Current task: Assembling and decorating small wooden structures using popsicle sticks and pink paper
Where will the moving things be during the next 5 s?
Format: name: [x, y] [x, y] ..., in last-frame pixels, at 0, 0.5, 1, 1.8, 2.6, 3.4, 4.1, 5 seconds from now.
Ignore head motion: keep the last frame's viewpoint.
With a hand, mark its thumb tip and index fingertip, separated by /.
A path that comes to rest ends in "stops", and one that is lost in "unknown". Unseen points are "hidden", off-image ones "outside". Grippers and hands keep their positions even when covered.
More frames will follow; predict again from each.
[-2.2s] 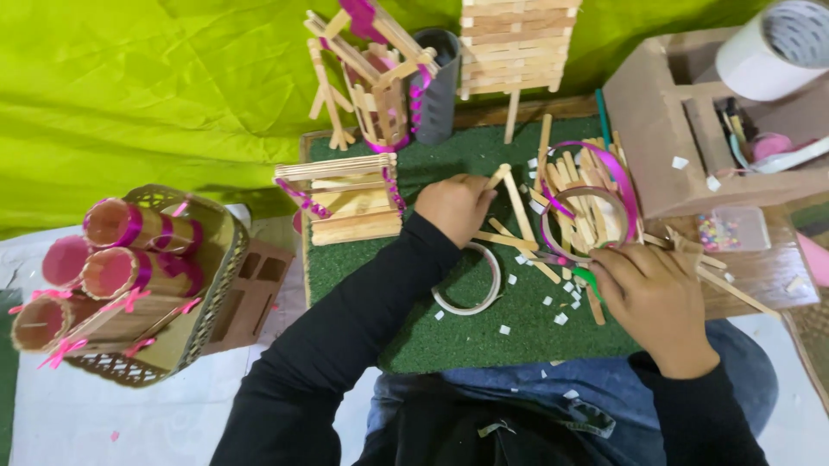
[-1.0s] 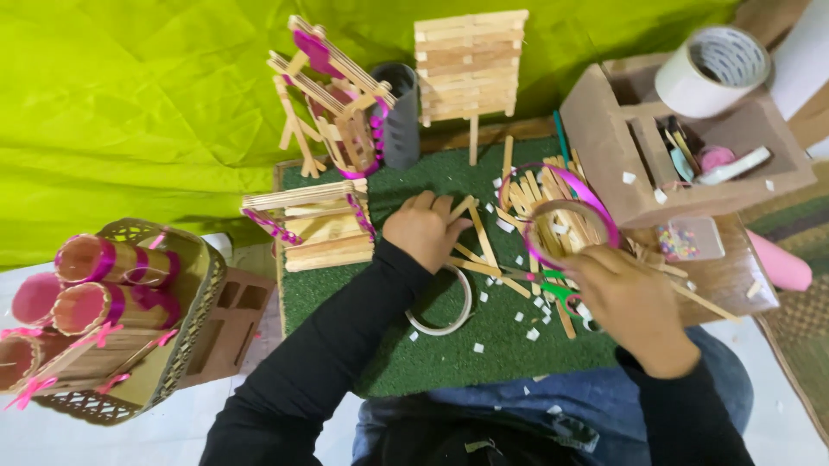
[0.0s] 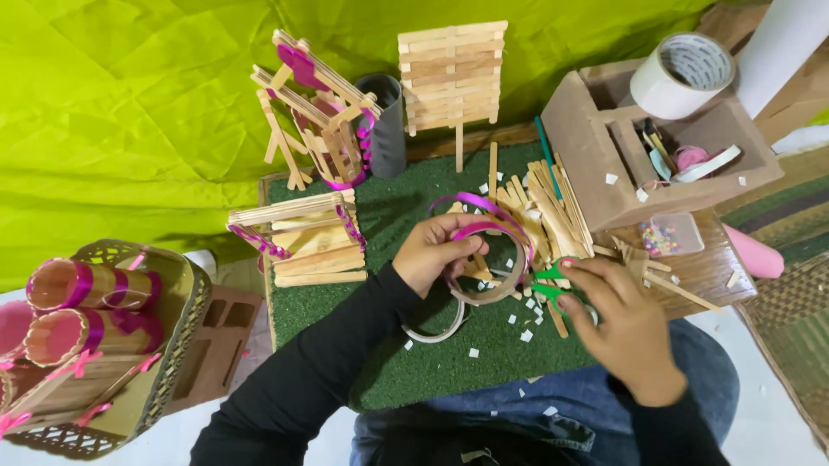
shiny pink ribbon roll: [488, 260] [479, 266] [472, 260] [545, 220] [590, 239] [591, 266] [594, 272] [590, 273]
green-handled scissors: [548, 282] [546, 283] [552, 280] [651, 183] [739, 200] [664, 263] [638, 264] [638, 262]
left hand: [475, 245]/[488, 224] [462, 232]/[481, 225] [454, 225]/[472, 219] [512, 230]/[523, 208] [553, 173]/[559, 162] [588, 242]/[613, 208] [587, 256]/[624, 221] [585, 253]/[623, 214]
right hand: [560, 301]/[563, 272] [562, 315]/[550, 274] [569, 303]/[572, 278] [596, 196]/[647, 149] [686, 202]/[751, 170] [662, 315]/[663, 264] [650, 313]/[635, 281] [650, 298]/[635, 282]

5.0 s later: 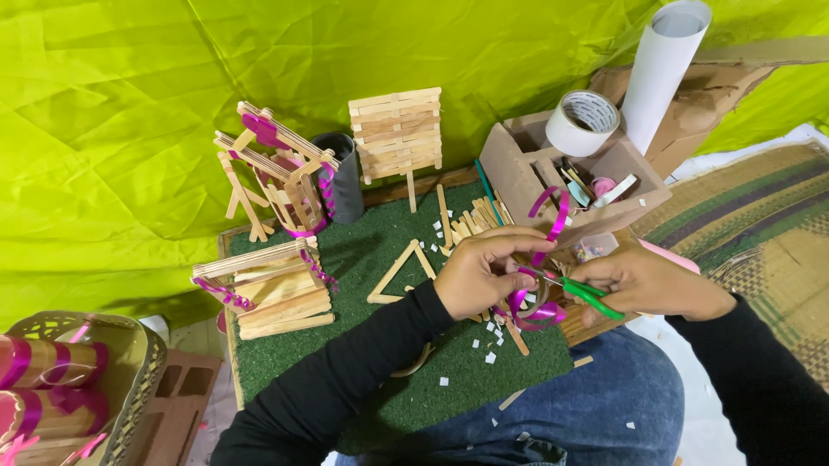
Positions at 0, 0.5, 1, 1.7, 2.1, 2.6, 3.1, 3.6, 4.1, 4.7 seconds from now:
green-handled scissors: [575, 289] [612, 241] [577, 243] [560, 302] [560, 301] [566, 294] [578, 269] [580, 259] stops
left hand: [527, 283]/[550, 245] [520, 273]/[535, 212] [528, 268]/[525, 214] [524, 286]/[532, 225] [524, 286]/[533, 228] [531, 283]/[527, 224] [533, 274]/[520, 219] [506, 253]/[511, 230] [526, 266]/[533, 256] [527, 281]/[526, 251]
right hand: [588, 319]/[574, 307] [573, 272]/[576, 227] [539, 277]/[551, 235] [562, 347]/[557, 317] [563, 349]/[551, 314] [556, 343]/[551, 316] [531, 296]/[553, 252] [526, 275]/[551, 245] stops

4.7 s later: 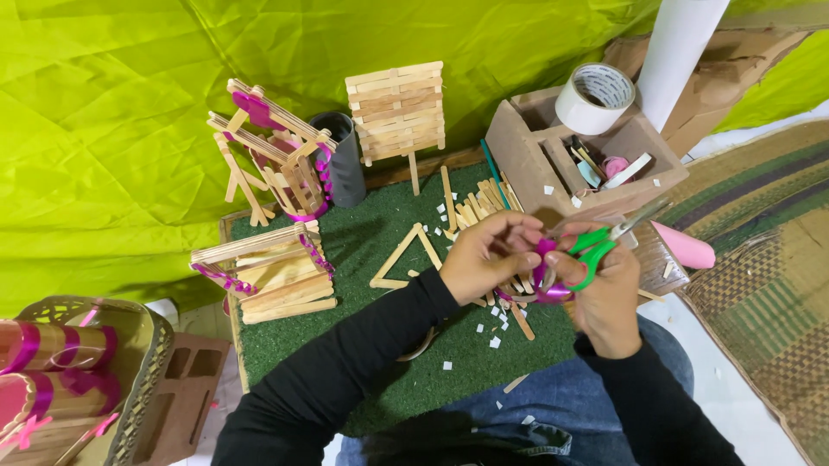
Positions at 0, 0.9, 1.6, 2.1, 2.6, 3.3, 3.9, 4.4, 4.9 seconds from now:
shiny pink ribbon roll: [547, 273] [506, 285] [502, 288] [490, 279] [499, 285] stops
green-handled scissors: [601, 242] [529, 254] [513, 259] [522, 248] [531, 278] [533, 281] [544, 284] [520, 238] [470, 228]
left hand: [538, 260]/[538, 229] [394, 303]/[379, 277] [370, 329]/[378, 306] [484, 283]/[473, 263] [479, 289]/[479, 281] [483, 301]/[484, 291] [475, 303]/[480, 273] [373, 287]/[373, 269] [379, 278]/[382, 267]
right hand: [543, 254]/[569, 225] [504, 284]/[499, 232] [481, 290]/[482, 239] [477, 271]/[498, 229] [493, 300]/[509, 259] [496, 296]/[512, 263] [504, 300]/[519, 261] [499, 271]/[494, 226] [456, 261]/[447, 228]

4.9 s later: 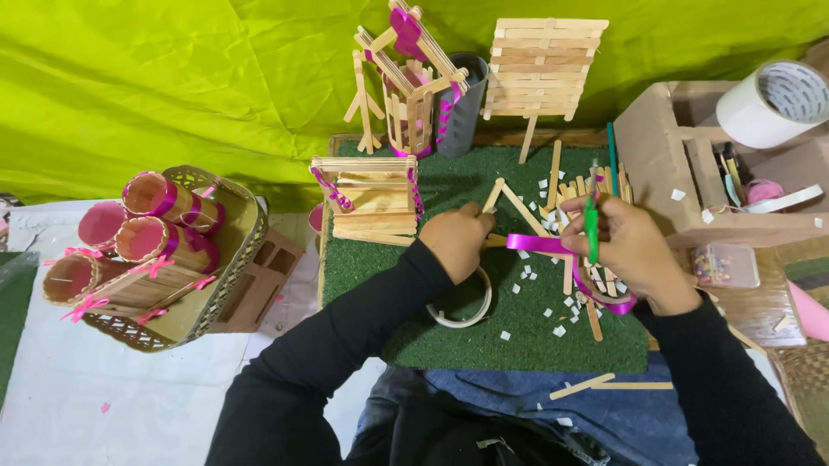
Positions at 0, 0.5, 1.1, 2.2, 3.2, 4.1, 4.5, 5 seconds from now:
shiny pink ribbon roll: [605, 277] [600, 259] [606, 255] [617, 252] stops
green-handled scissors: [592, 216] [545, 212] [534, 220] [543, 220] [548, 221] [549, 226] [558, 227] [549, 243]
left hand: [476, 239]/[481, 228] [467, 253]/[472, 229] [474, 260]/[478, 234] [478, 248]/[478, 242] [475, 252]/[478, 237] [476, 252]/[474, 231] [502, 244]/[495, 199] [507, 249]/[509, 226]
right hand: [566, 245]/[564, 209] [528, 243]/[525, 203] [521, 244]/[517, 207] [545, 241]/[545, 201] [554, 238]/[549, 198] [556, 244]/[550, 200] [570, 240]/[558, 193] [572, 246]/[542, 209]

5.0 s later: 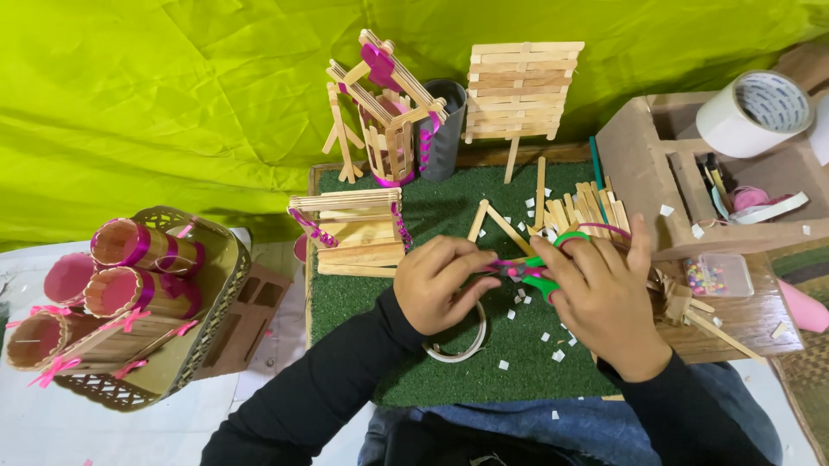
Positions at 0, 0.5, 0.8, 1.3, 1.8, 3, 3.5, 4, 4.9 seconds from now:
shiny pink ribbon roll: [606, 264] [606, 264] [606, 264] [606, 264] [606, 264] [616, 285] [608, 289] [597, 275] [597, 275]
green-handled scissors: [538, 267] [523, 294] [563, 300] [536, 315] [523, 343] [590, 230] [594, 264] [561, 291] [512, 286]
popsicle stick triangle: [492, 239] [494, 243] [494, 243] [494, 243] [494, 243] [494, 243] [500, 240] [508, 223] [527, 209]
left hand: [497, 278]/[496, 255] [481, 271]/[489, 257] [470, 287]/[491, 240] [469, 321]/[515, 251] [475, 324]/[523, 257] [547, 264]/[549, 256] [476, 229]/[475, 218] [486, 221]/[489, 203] [497, 219]/[501, 205]
right hand: [562, 267]/[529, 234] [545, 302]/[520, 259] [541, 306]/[554, 264] [543, 313]/[532, 289] [532, 327]/[515, 311] [580, 260]/[594, 222] [618, 296]/[610, 239] [563, 301]/[572, 269] [559, 218]/[562, 186]

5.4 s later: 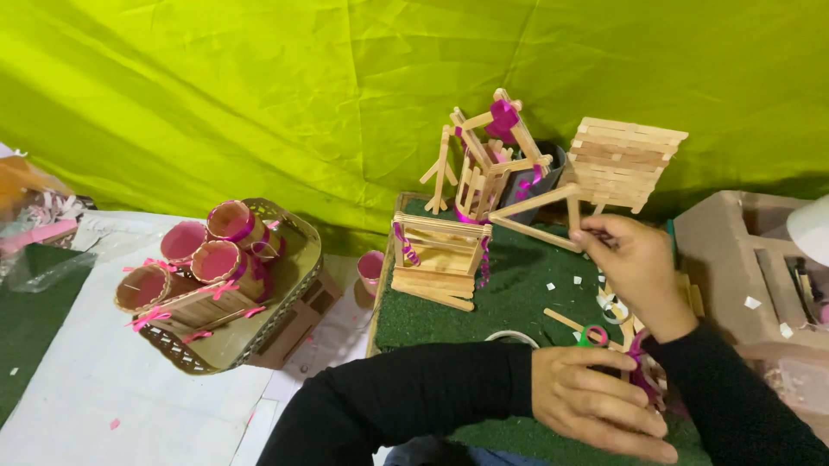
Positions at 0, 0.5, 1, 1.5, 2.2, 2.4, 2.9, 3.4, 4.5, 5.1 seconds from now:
shiny pink ribbon roll: [654, 370] [654, 370] [654, 370] [672, 360] [696, 379] [696, 379] [736, 382] [697, 379] [689, 380] [731, 384]
green-handled scissors: [591, 338] [591, 338] [591, 338] [591, 338] [591, 338] [603, 355] [687, 335] [716, 350] [719, 354] [750, 309]
popsicle stick triangle: [545, 216] [464, 206] [466, 212] stops
thin white tape roll: [512, 347] [512, 347] [512, 347] [512, 347] [523, 379] [522, 380] [561, 362] [653, 308] [702, 295] [727, 368]
left hand: [647, 429]/[665, 442] [637, 432]/[654, 433] [641, 431]/[675, 433] [622, 396]/[643, 379] [517, 435]/[534, 394] [514, 429]/[531, 408] [561, 399]/[571, 389] [672, 347]/[667, 336] [672, 318]/[693, 309] [713, 365]/[719, 359]
right hand: [580, 238]/[584, 224] [493, 226]/[491, 214] [494, 234]/[494, 219] [602, 254]/[598, 234] [583, 421]/[586, 393] [603, 405]/[607, 379] [665, 378]/[676, 358] [708, 405]/[720, 392] [739, 401]/[747, 373] [736, 382]/[729, 364]

